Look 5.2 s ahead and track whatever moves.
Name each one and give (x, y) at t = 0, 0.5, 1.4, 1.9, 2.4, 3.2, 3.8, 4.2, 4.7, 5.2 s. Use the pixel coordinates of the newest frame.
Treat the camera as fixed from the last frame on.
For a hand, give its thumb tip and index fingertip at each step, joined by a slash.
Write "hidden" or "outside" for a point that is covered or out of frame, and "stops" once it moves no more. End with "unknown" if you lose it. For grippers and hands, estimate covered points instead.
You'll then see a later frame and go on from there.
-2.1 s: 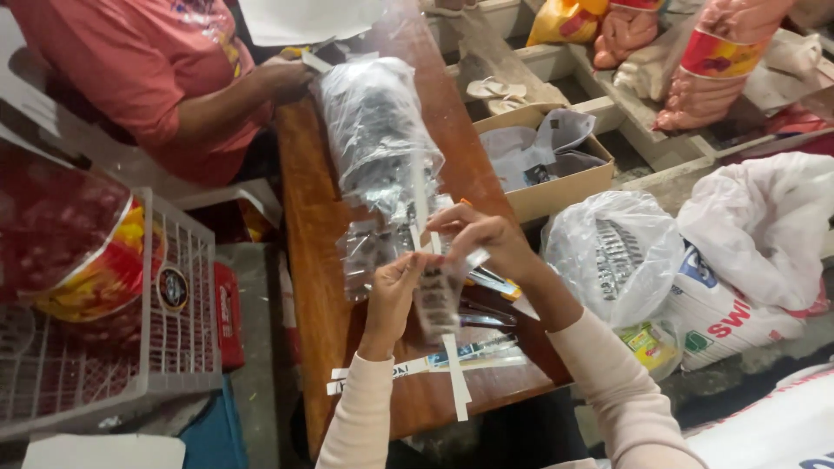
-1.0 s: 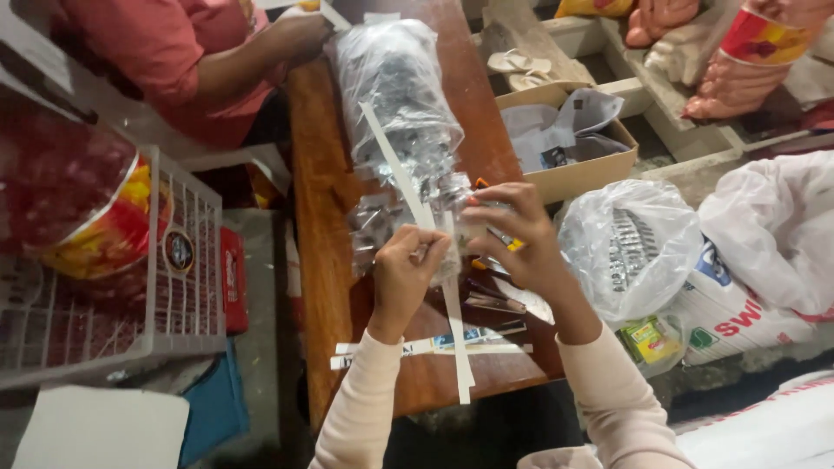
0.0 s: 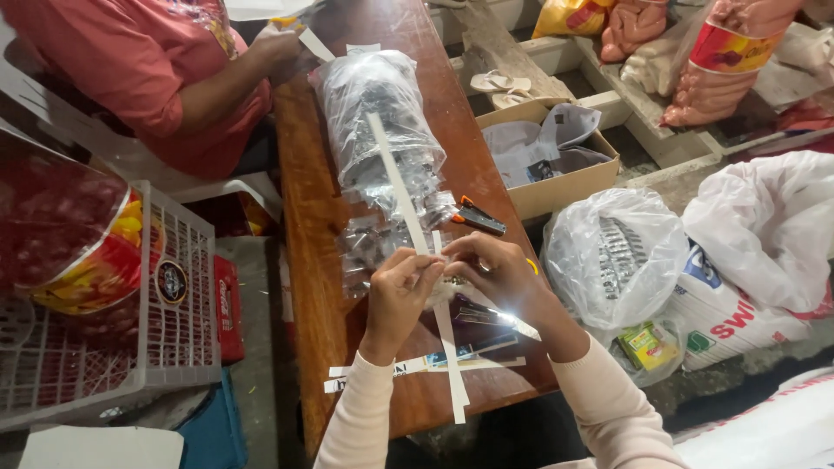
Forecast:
long paper strip with clear sachets attached: (416, 234) (405, 234) (436, 225) (442, 228) (440, 229) (426, 232) (413, 224) (420, 226) (432, 224) (445, 236)
purple stapler: (480, 315) (480, 315) (480, 315) (480, 315) (480, 315) (480, 315) (473, 305) (484, 281) (477, 247) (462, 261)
small clear sachet of dark spice: (440, 264) (453, 254) (438, 258) (444, 262) (439, 268) (436, 260) (423, 257) (429, 260) (436, 262) (435, 266)
left hand: (440, 266)/(440, 265) (432, 267)/(433, 251) (449, 278)/(420, 228) (440, 266)/(445, 252) (442, 264)/(441, 258) (434, 255)/(434, 259) (425, 253)/(422, 252) (430, 258)/(426, 257) (436, 261)/(431, 255) (441, 269)/(441, 260)
right hand: (444, 268)/(443, 251) (467, 243)/(467, 240) (437, 246)/(443, 242) (442, 248)/(448, 247) (438, 251)/(444, 250) (452, 253)/(453, 250) (465, 327)/(472, 285) (482, 305)/(491, 283) (462, 269)/(457, 224) (437, 279)/(442, 249)

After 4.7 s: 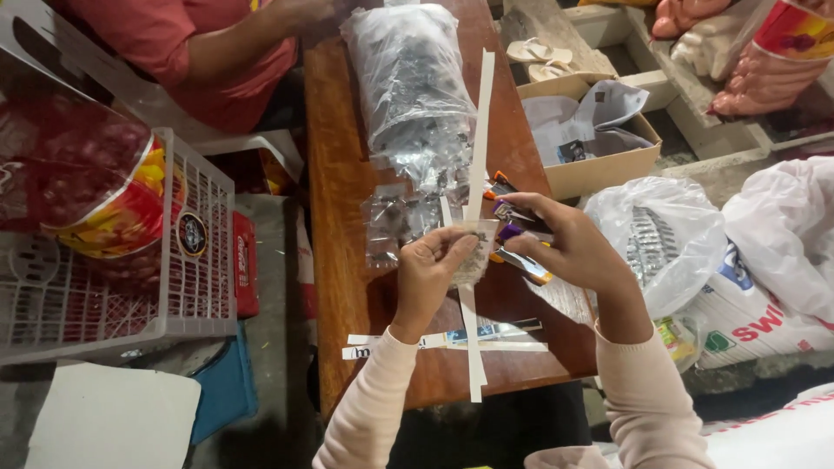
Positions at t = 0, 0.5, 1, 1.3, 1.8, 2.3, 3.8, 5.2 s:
long paper strip with clear sachets attached: (476, 198) (488, 213) (500, 218) (503, 221) (385, 180) (360, 188) (233, 223) (325, 191)
purple stapler: (521, 227) (505, 240) (502, 238) (502, 239) (494, 296) (505, 303) stops
small clear sachet of dark spice: (476, 238) (474, 243) (475, 244) (475, 245) (408, 207) (381, 204) hidden hidden
small clear sachet of dark spice: hidden hidden hidden hidden hidden hidden (460, 186) (413, 207)
left hand: (477, 238)/(471, 231) (479, 247)/(481, 237) (480, 249)/(484, 237) (480, 251)/(487, 239) (406, 208)/(398, 202) (371, 208)/(367, 198) (248, 229)/(256, 231) (337, 210)/(333, 199)
right hand: (504, 249)/(503, 200) (478, 258)/(485, 225) (477, 256)/(479, 227) (481, 253)/(485, 228) (495, 305)/(499, 273) (486, 217)/(485, 210) (460, 175)/(465, 168) (417, 194)/(422, 191)

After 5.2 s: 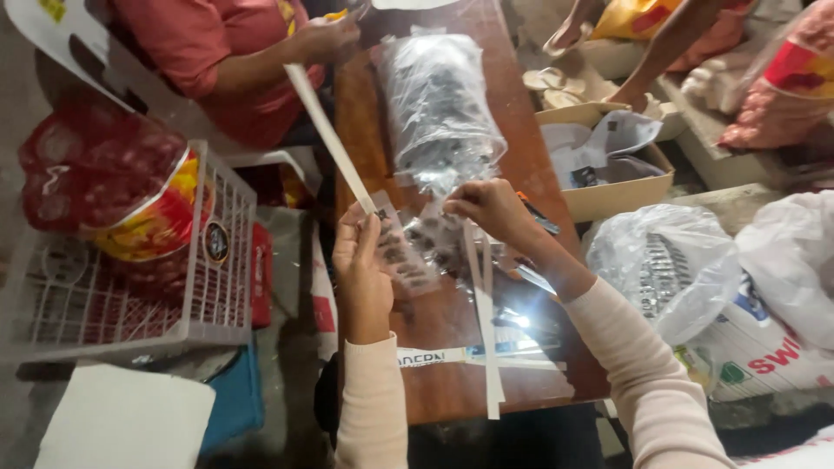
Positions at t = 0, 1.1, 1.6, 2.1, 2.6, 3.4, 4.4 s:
long paper strip with clear sachets attached: (362, 198) (452, 199) (477, 207) (465, 203) (490, 208) (477, 210) (475, 209)
small clear sachet of dark spice: (439, 219) (473, 246) (480, 246) (483, 231) (493, 235) (481, 240) (480, 242)
left hand: (373, 217)/(369, 206) (450, 234)/(466, 221) (479, 237)/(479, 241) (476, 239)/(464, 210) (503, 257)/(482, 216) (482, 241)/(474, 229) (481, 234)/(474, 227)
right hand: (444, 206)/(448, 203) (487, 249)/(485, 240) (481, 245)/(483, 238) (494, 227)/(496, 225) (496, 215)/(500, 209) (484, 224)/(492, 216) (488, 227)/(487, 225)

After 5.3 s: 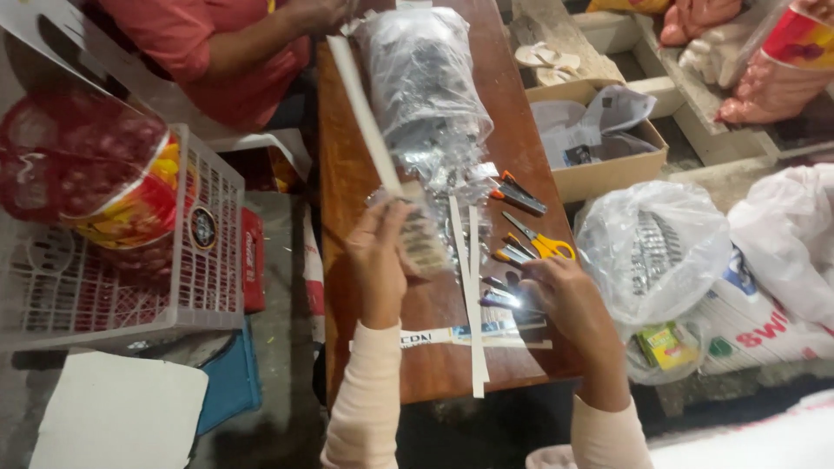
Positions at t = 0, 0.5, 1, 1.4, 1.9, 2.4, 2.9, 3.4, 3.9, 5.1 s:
long paper strip with clear sachets attached: (390, 180) (413, 190) (450, 192) (454, 195) (481, 204) (492, 207) (494, 211) (498, 212) (321, 189) (282, 221)
purple stapler: (511, 296) (504, 295) (523, 229) (516, 214) (502, 232) (497, 230) (498, 231) (502, 235) (507, 290) (521, 302)
small clear sachet of dark spice: (405, 205) (424, 219) (455, 223) (461, 224) (469, 234) (469, 235) (469, 236) (474, 238) hidden hidden
left hand: (403, 206)/(401, 201) (422, 214)/(421, 209) (460, 222)/(455, 215) (459, 223)/(454, 216) (477, 234)/(474, 222) (474, 239)/(476, 227) (473, 239)/(475, 224) (481, 243)/(481, 229) (379, 216)/(367, 210) (284, 228)/(291, 225)
right hand: (525, 289)/(518, 272) (494, 317)/(503, 278) (510, 254)/(512, 213) (490, 240)/(488, 190) (475, 257)/(474, 211) (472, 253)/(483, 231) (474, 253)/(485, 228) (477, 247)/(489, 229) (502, 302)/(512, 271) (381, 193)/(381, 187)

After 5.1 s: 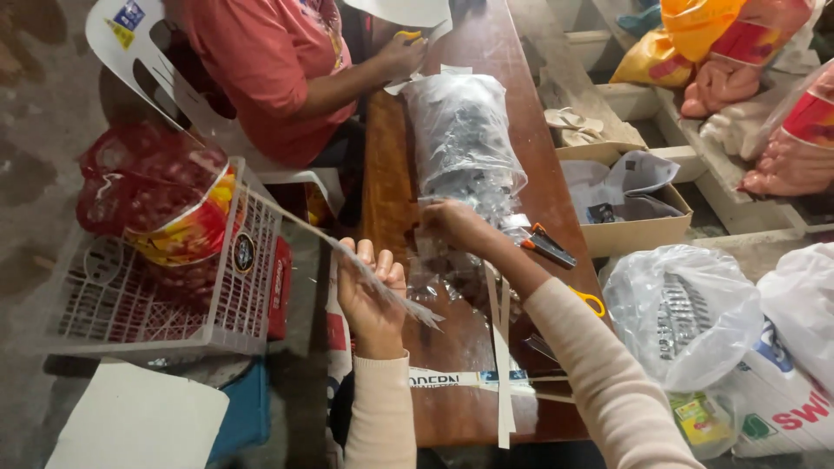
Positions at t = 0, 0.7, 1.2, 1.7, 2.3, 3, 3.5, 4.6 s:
long paper strip with clear sachets attached: (341, 250) (504, 250) (517, 254) (538, 261) (545, 265) (527, 251) (502, 246) (509, 244)
small clear sachet of dark spice: (430, 224) (522, 273) (527, 276) (524, 270) (525, 276) (520, 274) (525, 264) (508, 267)
left hand: (343, 256)/(348, 254) (497, 282)/(498, 279) (514, 283)/(508, 283) (520, 284)/(517, 278) (520, 288)/(519, 279) (513, 278)/(511, 273) (506, 269)/(498, 259) (516, 276)/(508, 259)
right hand: (422, 232)/(421, 227) (534, 271)/(533, 271) (521, 264)/(528, 268) (539, 267)/(528, 260) (522, 269)/(517, 264) (526, 264)/(523, 266) (534, 258)/(532, 256) (504, 253)/(510, 246)

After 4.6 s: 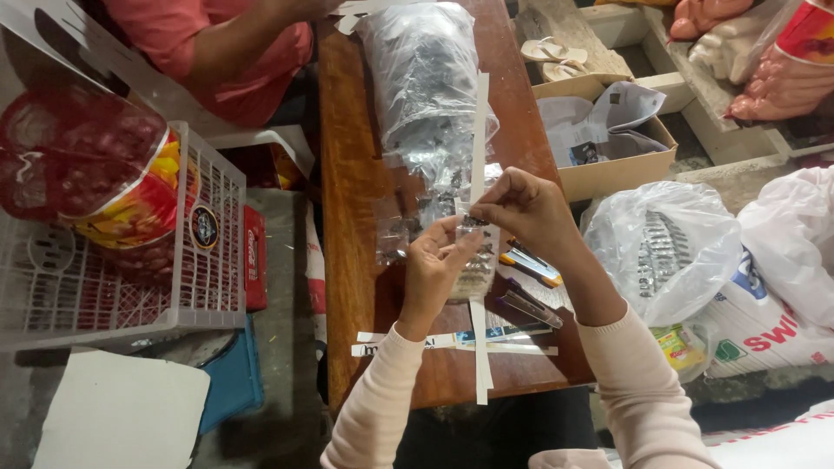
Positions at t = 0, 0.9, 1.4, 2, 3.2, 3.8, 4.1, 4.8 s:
long paper strip with clear sachets attached: (477, 202) (462, 201) (464, 204) (443, 195) (464, 206) (490, 213) (492, 213) (496, 217)
purple stapler: (530, 305) (530, 305) (530, 305) (530, 305) (521, 210) (509, 232) stops
small clear sachet of dark spice: (477, 228) (467, 227) (469, 226) (450, 214) (469, 223) (479, 234) stops
left hand: (485, 239)/(476, 219) (466, 224)/(462, 222) (470, 225)/(465, 220) (451, 219)/(449, 215) (470, 222)/(463, 214) (483, 236)/(479, 225) stops
right hand: (472, 213)/(478, 204) (483, 213)/(482, 216) (484, 213)/(484, 217) (521, 290)/(525, 267) (503, 230)/(501, 187) (488, 248)/(490, 217) stops

